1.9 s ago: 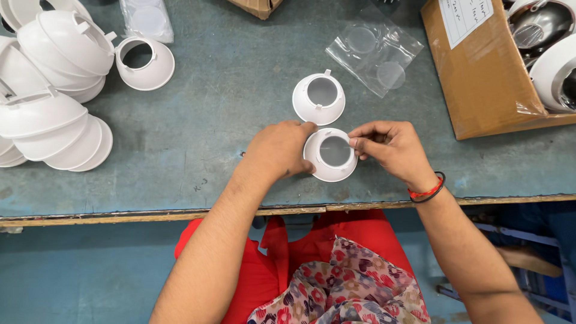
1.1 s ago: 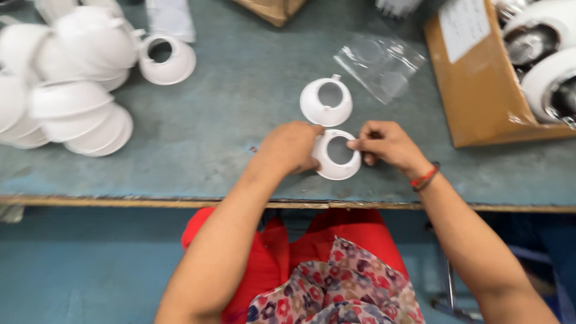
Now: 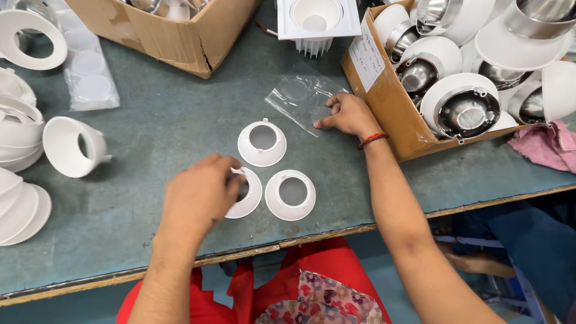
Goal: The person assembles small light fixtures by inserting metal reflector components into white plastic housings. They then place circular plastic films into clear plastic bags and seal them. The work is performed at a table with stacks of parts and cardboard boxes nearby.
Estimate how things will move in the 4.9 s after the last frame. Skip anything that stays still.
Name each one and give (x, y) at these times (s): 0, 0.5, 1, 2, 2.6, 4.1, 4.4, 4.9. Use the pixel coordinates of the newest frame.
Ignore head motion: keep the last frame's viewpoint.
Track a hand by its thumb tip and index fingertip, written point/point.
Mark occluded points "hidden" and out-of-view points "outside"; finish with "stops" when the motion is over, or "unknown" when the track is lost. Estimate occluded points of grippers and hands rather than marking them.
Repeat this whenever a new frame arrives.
white plastic housing: (239, 192) (235, 195) (235, 195) (245, 192) (242, 195) (241, 198) (236, 178) (214, 122)
white plastic housing: (75, 147) (75, 147) (75, 147) (75, 147) (75, 147) (75, 147) (75, 147) (63, 151)
translucent round film disc: (323, 117) (325, 123) (335, 120) (264, 177) (256, 185) (246, 189) (236, 170) (213, 113)
left hand: (238, 181)/(234, 172) (223, 167)/(214, 157) (216, 169)/(209, 158) (225, 176)/(229, 177) (222, 179)/(224, 180) (237, 197)/(215, 182) (226, 172)/(205, 159) (107, 137)/(72, 124)
right hand: (309, 128)/(326, 103) (312, 139)/(321, 106) (321, 145)/(323, 116) (258, 192)/(257, 192) (258, 202)/(249, 203) (288, 179)/(279, 170) (304, 99)/(303, 93) (280, 116)/(306, 101)

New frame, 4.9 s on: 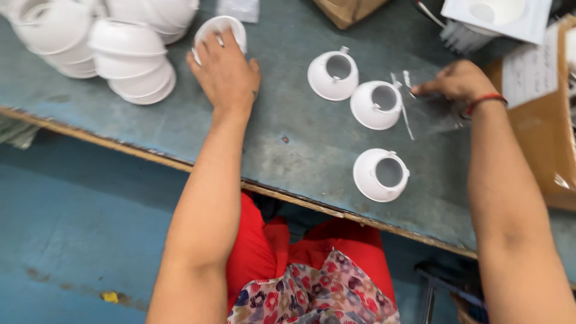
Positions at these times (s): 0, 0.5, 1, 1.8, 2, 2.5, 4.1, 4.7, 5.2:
white plastic housing: (220, 38) (305, 145) (317, 148) (319, 158) (317, 158) (317, 160) (337, 163) stops
translucent round film disc: (423, 86) (406, 120) (343, 152) (321, 152) (320, 152) (320, 154) (342, 160) stops
left hand: (255, 42)/(236, 16) (316, 109)/(303, 111) (307, 132)/(307, 127) (313, 137)/(317, 133) (311, 136)/(316, 134) (311, 137)/(313, 138) outside outside outside
right hand: (400, 93)/(431, 90) (410, 127)/(408, 115) (356, 163)/(363, 160) (334, 172)/(330, 169) (331, 170)/(328, 166) (329, 172)/(326, 171) (429, 151)/(437, 144) unknown

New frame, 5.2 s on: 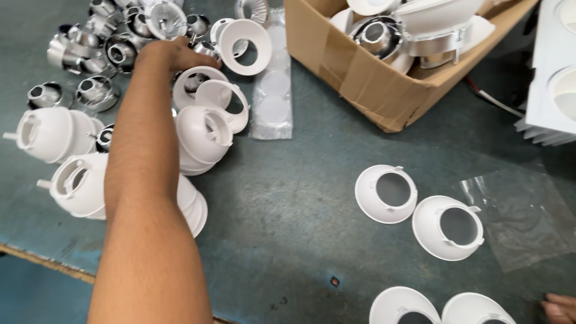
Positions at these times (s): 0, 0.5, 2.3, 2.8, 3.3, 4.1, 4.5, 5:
white plastic housing: (477, 311) (477, 311) (477, 311) (477, 311) (477, 311) (473, 317) outside outside
chrome reflector cup: hidden hidden hidden (371, 228) outside outside outside outside
translucent round film disc: outside outside outside outside outside (483, 320) hidden hidden
left hand: (239, 71)/(195, 32) (235, 36)/(191, 43) unknown
right hand: (534, 269)/(535, 269) (533, 283)/(532, 283) (545, 296)/(545, 297) (485, 321)/(519, 308) outside outside outside outside

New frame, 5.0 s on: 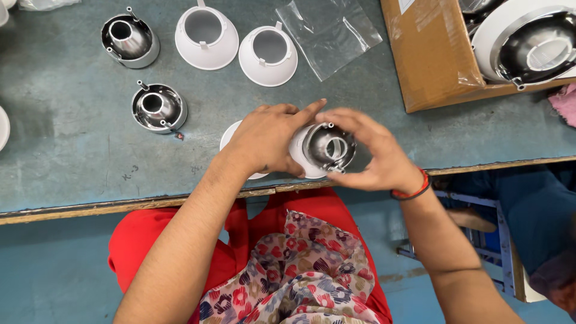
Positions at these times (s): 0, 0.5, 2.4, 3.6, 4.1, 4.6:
white plastic housing: (311, 151) (313, 152) outside hidden hidden hidden
white plastic housing: (267, 56) (267, 56) (267, 56) (267, 56) (273, 79) (285, 95)
chrome reflector cup: (329, 148) (329, 148) outside hidden hidden hidden
chrome reflector cup: (159, 108) (159, 108) (159, 108) (178, 103) (169, 44) (313, 132)
left hand: (296, 177)/(323, 98) (298, 177)/(321, 98) (207, 86)/(167, 43) (204, 124)/(167, 68) (223, 77)/outside (316, 158)/(304, 67)
right hand: (330, 176)/(326, 118) (351, 167)/(311, 135) (255, 68)/(272, 10) unknown

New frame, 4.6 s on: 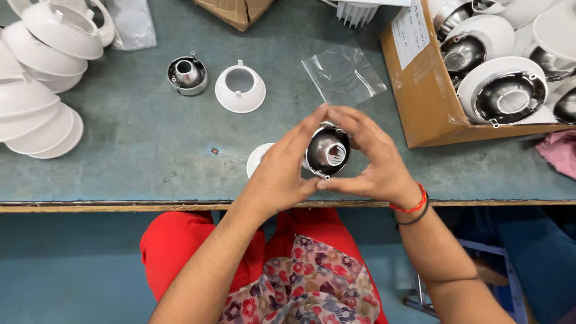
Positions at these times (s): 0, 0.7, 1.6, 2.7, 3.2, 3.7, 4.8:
white plastic housing: (303, 126) (317, 143) (316, 154) (319, 151) outside hidden hidden
chrome reflector cup: (328, 150) (344, 137) (327, 143) (329, 147) outside hidden hidden
chrome reflector cup: (187, 75) (187, 75) (187, 75) (187, 75) (187, 75) (187, 75) (353, 141)
left hand: (327, 177)/(322, 103) (298, 159)/(300, 107) (311, 182)/(300, 123) (337, 166)/(322, 119) outside outside (303, 166)/(289, 104)
right hand: (323, 181)/(331, 113) (359, 158)/(343, 115) (339, 168)/(313, 134) (432, 106)/(388, 61) (360, 89)/(352, 90) (335, 100)/(333, 96) (331, 157)/(356, 123)

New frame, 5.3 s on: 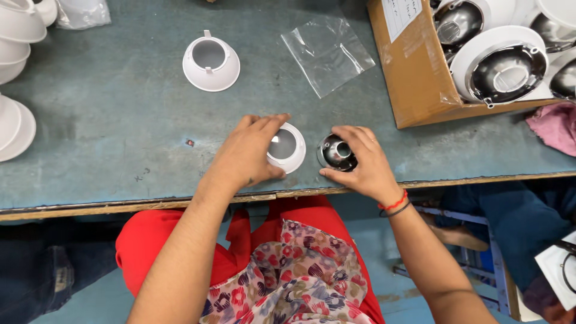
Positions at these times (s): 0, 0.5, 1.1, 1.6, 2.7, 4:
white plastic housing: (281, 148) (300, 148) (306, 150) (312, 149) (321, 152) outside
chrome reflector cup: (338, 153) (314, 146) (323, 144) (322, 153) (324, 143) outside
left hand: (279, 178)/(289, 114) (304, 181)/(298, 107) (303, 175)/(300, 118) (302, 172)/(295, 121) (333, 184)/(319, 106) outside
right hand: (326, 172)/(336, 129) (301, 171)/(309, 125) (302, 166)/(331, 117) (298, 170)/(328, 129) (463, 170)/(441, 99) (343, 78)/(343, 70)

